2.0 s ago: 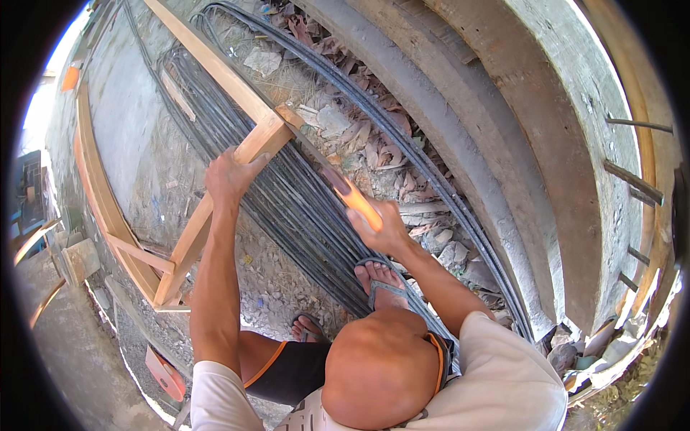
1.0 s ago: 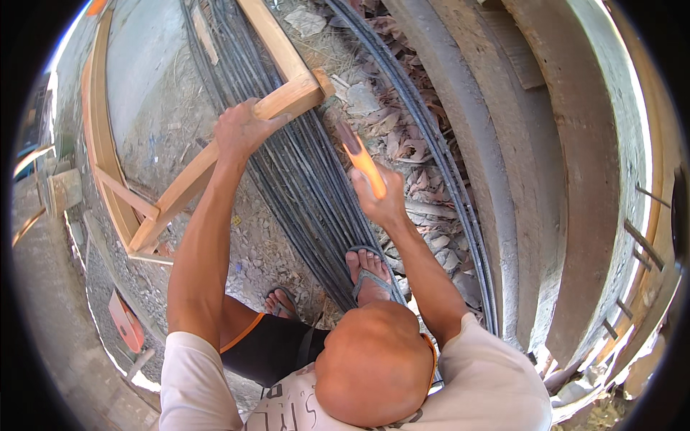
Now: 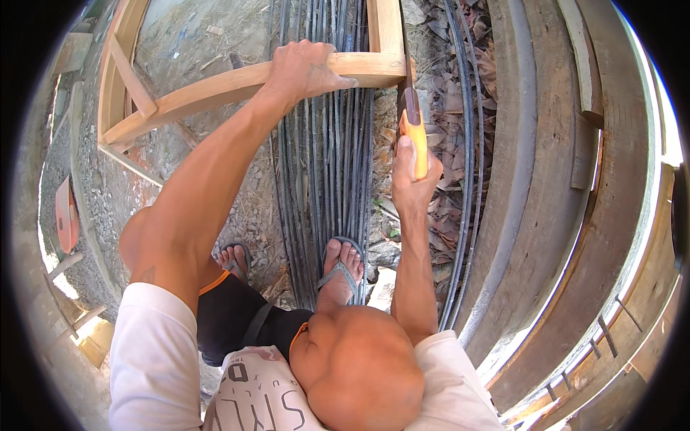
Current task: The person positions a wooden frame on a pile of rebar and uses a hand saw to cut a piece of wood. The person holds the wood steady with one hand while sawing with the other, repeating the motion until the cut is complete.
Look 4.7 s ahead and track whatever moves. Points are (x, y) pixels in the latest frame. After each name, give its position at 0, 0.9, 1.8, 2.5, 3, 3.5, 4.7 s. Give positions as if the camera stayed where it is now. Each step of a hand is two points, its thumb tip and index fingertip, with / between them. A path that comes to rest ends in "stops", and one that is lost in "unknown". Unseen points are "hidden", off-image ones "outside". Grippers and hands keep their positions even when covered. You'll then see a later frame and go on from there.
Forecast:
hand saw with orange handle: (410, 91) (403, 150) (405, 108) (393, 189) (381, 184) (380, 177) (387, 183)
left hand: (349, 83)/(328, 57) (354, 89)/(323, 67) (349, 91)/(321, 69) (345, 90)/(315, 69) (335, 82)/(309, 55) stops
right hand: (403, 154)/(396, 171) (395, 207)/(393, 199) (406, 161)/(400, 178) (385, 272)/(388, 252) (374, 261)/(380, 242) (372, 249)/(378, 232) (382, 245)/(385, 232)

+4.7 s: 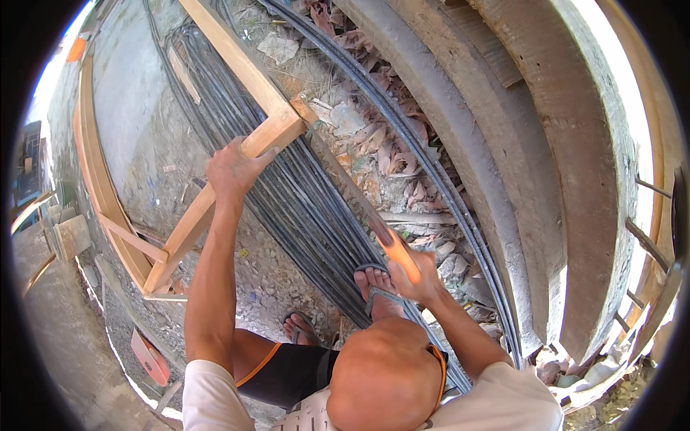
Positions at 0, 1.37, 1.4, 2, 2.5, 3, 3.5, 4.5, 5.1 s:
hand saw with orange handle: (362, 203) (362, 199) (367, 207) (352, 184) (349, 164) (349, 151) (342, 156) (325, 144) (331, 156)
right hand: (388, 257)/(386, 244) (387, 257)/(385, 242) (392, 263)/(389, 248) (376, 237)/(380, 236) (375, 215)/(381, 223) (375, 206)/(376, 209) (369, 212)/(373, 213) (349, 199)/(354, 196) (355, 216)/(361, 212)

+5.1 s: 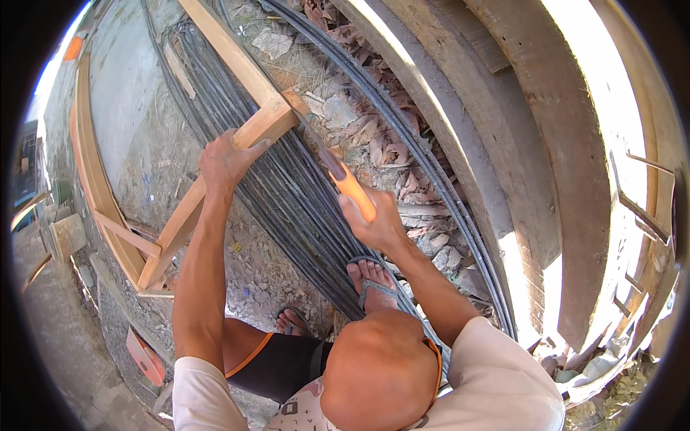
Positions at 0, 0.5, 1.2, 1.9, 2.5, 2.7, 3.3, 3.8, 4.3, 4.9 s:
hand saw with orange handle: (321, 149) (315, 141) (365, 208) (332, 158) (329, 150) (341, 180) (356, 197) (353, 192) (336, 171) (348, 190)
right hand: (346, 208)/(352, 204) (342, 194)/(347, 191) (391, 266)/(391, 255) (355, 213)/(357, 206) (349, 200)/(356, 200) (365, 232)/(368, 227) (379, 258)/(378, 240) (377, 246)/(378, 236) (357, 220)/(359, 211) (372, 248)/(373, 236)

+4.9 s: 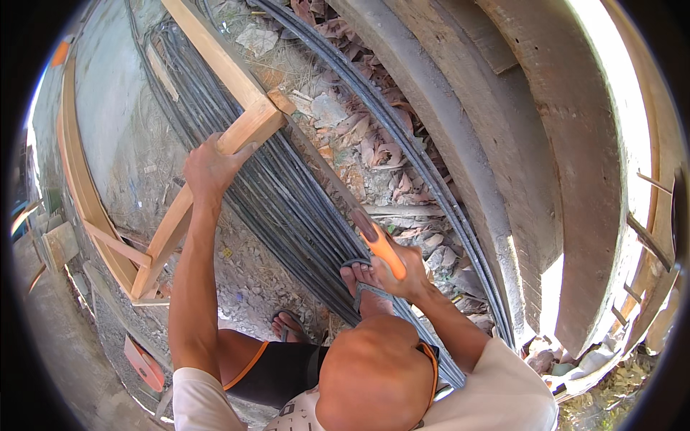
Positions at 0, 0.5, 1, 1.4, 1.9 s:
hand saw with orange handle: (343, 192) (339, 191) (333, 179) (297, 119) (314, 143)
right hand: (367, 252)/(369, 239) (366, 251)/(367, 234) (354, 233)/(357, 222) (321, 175)/(331, 177) (333, 191)/(341, 191)

